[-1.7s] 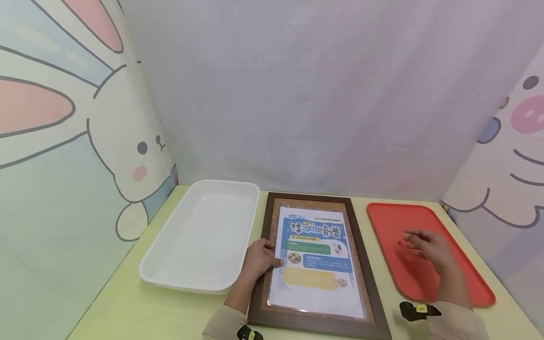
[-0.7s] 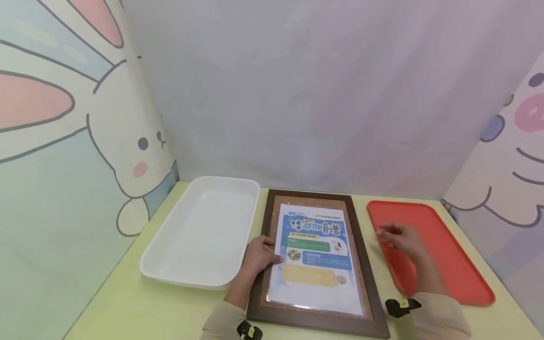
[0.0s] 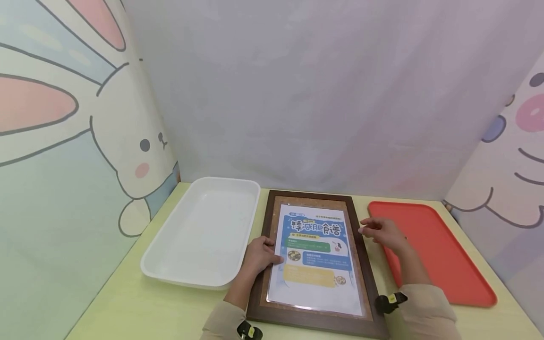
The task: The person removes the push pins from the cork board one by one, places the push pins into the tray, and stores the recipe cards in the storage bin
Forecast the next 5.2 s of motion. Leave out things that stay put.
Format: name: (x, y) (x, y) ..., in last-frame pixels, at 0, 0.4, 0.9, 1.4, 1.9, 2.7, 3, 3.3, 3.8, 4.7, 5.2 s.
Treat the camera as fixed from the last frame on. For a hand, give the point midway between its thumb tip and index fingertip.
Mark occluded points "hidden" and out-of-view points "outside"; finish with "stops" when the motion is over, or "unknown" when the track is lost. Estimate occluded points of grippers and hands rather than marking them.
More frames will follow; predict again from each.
right hand: (363, 229) (349, 225) (334, 221) (322, 218) (310, 216) (299, 207) (298, 205) (298, 204) (290, 206) stops

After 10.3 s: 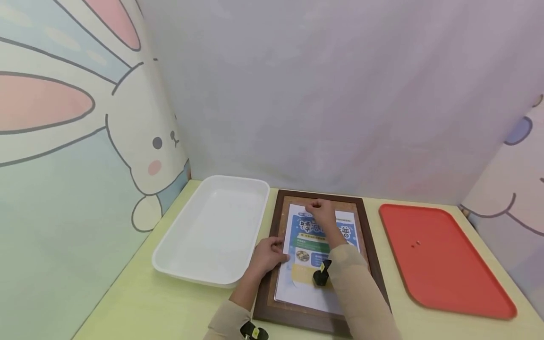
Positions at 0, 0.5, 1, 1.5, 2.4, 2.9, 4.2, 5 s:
laminated recipe card: (320, 256) (320, 255) (321, 253) (318, 252) (312, 247) (308, 245) (258, 225) (225, 225)
small metal push pin: (306, 207) (316, 211) (325, 213) (338, 215) (356, 225) (366, 228) (399, 241) (420, 252)
left hand: (286, 251) (285, 249) (284, 247) (281, 242) (273, 240) (268, 237) (219, 218) (186, 219)
right hand: (308, 207) (318, 212) (328, 216) (340, 216) (361, 226) (370, 229) (404, 243) (426, 255)

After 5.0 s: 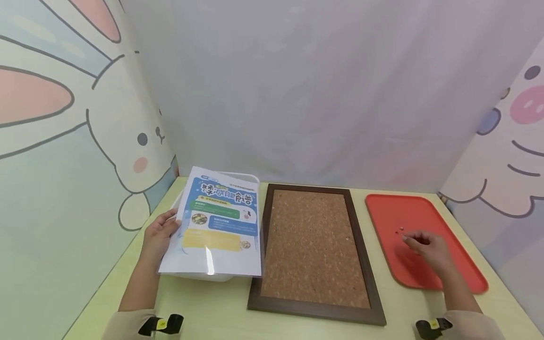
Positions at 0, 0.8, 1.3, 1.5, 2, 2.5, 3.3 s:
laminated recipe card: (217, 221) (206, 224) (206, 221) (203, 224) (210, 224) stops
left hand: (176, 216) (165, 218) (165, 217) (162, 215) (172, 225) (174, 226) (163, 218)

